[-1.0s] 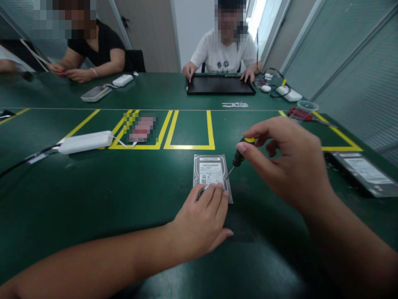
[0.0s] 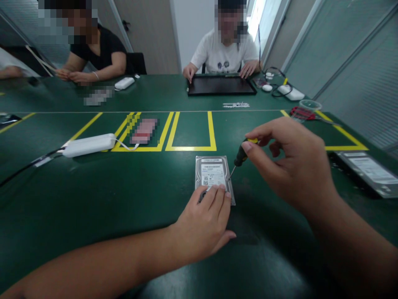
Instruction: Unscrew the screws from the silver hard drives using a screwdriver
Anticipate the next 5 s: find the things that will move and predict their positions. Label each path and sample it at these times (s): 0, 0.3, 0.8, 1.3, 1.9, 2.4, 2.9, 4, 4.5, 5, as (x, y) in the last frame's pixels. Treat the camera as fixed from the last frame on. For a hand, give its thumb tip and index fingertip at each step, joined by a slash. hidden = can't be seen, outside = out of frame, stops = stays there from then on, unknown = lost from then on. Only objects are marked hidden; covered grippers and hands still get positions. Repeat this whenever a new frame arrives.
right hand: (249, 145)/(248, 144) (255, 145)/(251, 142) (256, 144)/(256, 144) (255, 148)/(259, 144) (257, 148)/(253, 144) (258, 146)/(256, 140) (253, 145)/(255, 140) (252, 145)/(254, 139) (254, 146)/(254, 136) (253, 147)/(252, 139)

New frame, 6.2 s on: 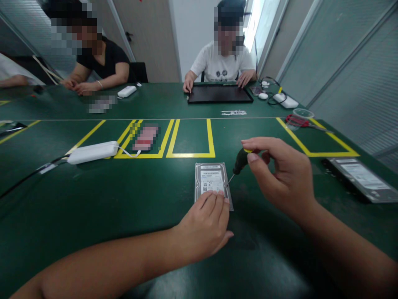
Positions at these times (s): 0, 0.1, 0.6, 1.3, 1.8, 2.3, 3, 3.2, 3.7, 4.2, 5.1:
left hand: (232, 234)/(230, 202) (232, 234)/(230, 202) (232, 234)/(229, 202) (233, 234)/(229, 202) (233, 234)/(230, 202) (221, 184)/(225, 179) (227, 186)/(233, 177) (227, 187)/(232, 179) stops

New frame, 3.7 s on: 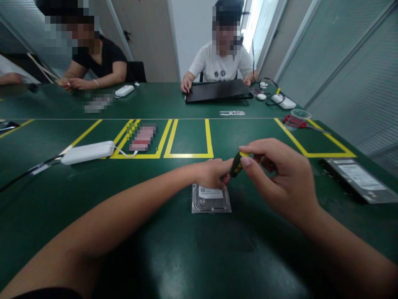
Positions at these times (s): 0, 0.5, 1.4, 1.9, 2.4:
left hand: (225, 189)/(232, 180) (225, 189)/(229, 181) (224, 187)/(230, 181) (222, 184)/(229, 176) (227, 244)/(226, 212)

